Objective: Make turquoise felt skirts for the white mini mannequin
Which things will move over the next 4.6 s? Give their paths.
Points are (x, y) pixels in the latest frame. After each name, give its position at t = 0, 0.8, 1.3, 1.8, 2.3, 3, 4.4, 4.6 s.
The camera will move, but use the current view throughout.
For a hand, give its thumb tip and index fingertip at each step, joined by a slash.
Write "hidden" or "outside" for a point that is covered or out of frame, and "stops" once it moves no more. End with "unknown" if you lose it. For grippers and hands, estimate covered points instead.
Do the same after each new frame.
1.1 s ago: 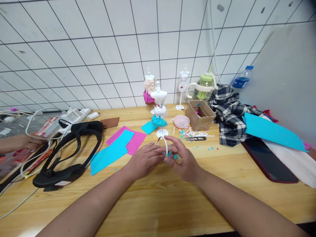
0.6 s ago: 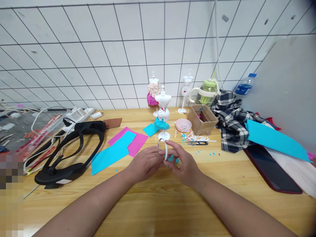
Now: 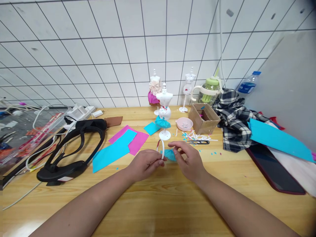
thin white tape roll: (161, 149) (163, 150) (163, 150) (166, 150) (159, 149) (158, 151) (155, 153) (129, 133)
left hand: (162, 162)/(166, 163) (164, 165)/(172, 163) (164, 165)/(172, 161) (164, 168)/(171, 162) (162, 164)/(165, 163) (160, 161)/(163, 160) (151, 151)/(147, 160) (128, 134)/(131, 140)
right hand: (175, 151)/(169, 145) (168, 161)/(165, 144) (167, 161)/(164, 145) (168, 162)/(167, 143) (166, 158)/(168, 151) (169, 155)/(170, 147) (170, 156)/(166, 161) (178, 147)/(176, 152)

